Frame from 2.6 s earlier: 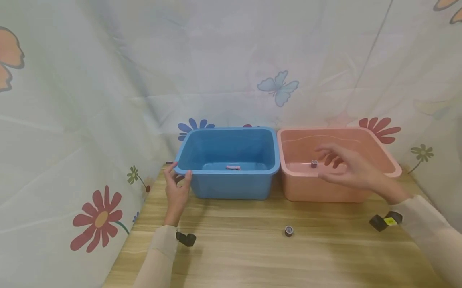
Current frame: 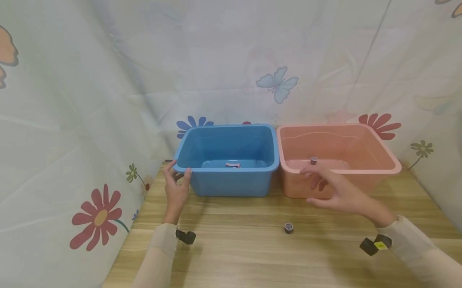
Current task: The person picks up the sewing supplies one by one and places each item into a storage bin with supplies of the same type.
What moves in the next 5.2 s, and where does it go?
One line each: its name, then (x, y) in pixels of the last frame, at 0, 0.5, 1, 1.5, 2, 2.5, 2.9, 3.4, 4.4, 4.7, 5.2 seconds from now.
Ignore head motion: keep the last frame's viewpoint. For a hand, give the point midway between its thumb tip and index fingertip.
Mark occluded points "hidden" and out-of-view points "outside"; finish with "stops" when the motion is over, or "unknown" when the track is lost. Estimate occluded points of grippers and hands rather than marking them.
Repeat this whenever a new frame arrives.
right hand: (299, 186) (296, 191) (292, 196) (290, 200) (288, 205) (284, 209) (283, 211) (281, 216) (278, 221) (278, 224) (280, 226)

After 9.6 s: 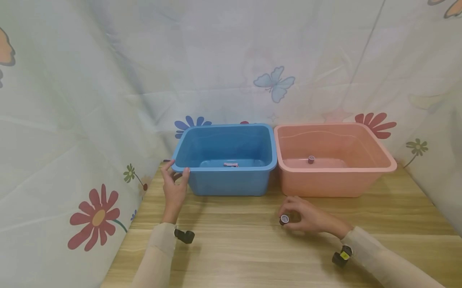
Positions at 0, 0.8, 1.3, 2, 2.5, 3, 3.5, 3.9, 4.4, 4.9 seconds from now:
small dark thread spool: (284, 220) (284, 219) (284, 218) (284, 216) (284, 215) (285, 212) (285, 209) (285, 206) (285, 204) (284, 202)
right hand: (276, 220) (276, 220) (276, 219) (275, 217) (276, 216) (276, 213) (276, 210) (276, 207) (276, 205) (275, 203)

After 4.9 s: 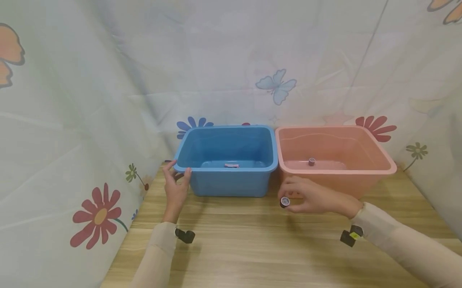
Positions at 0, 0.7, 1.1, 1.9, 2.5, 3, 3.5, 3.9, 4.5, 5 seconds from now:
small dark thread spool: (284, 202) (283, 197) (283, 194) (286, 183) (287, 174) (289, 166) (290, 161) (290, 154) (290, 149) (291, 144)
right hand: (276, 203) (275, 200) (275, 195) (277, 185) (279, 176) (281, 168) (281, 164) (281, 158) (282, 152) (282, 146)

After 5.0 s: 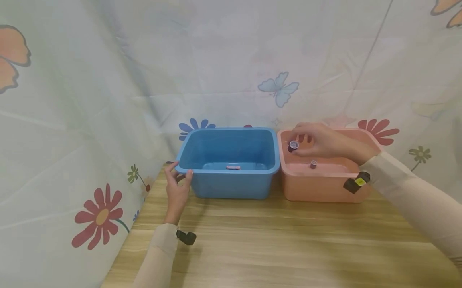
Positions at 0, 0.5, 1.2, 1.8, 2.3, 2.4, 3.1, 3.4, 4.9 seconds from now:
small dark thread spool: (293, 146) (295, 143) (298, 138) (297, 136) (298, 135) (298, 135) (300, 132) (301, 131) (312, 131)
right hand: (284, 148) (286, 145) (289, 142) (289, 139) (290, 139) (290, 138) (291, 136) (292, 135) (303, 136)

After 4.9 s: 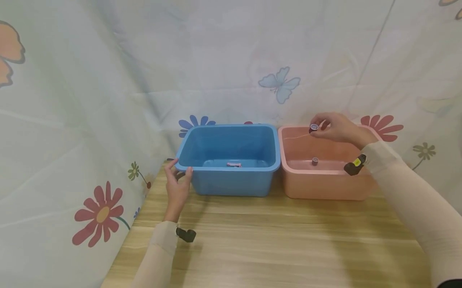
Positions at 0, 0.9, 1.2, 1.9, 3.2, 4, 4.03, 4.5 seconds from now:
small dark thread spool: (313, 128) (317, 128) (318, 127) (319, 128) (327, 127) stops
right hand: (304, 132) (307, 133) (308, 133) (310, 132) (317, 131) stops

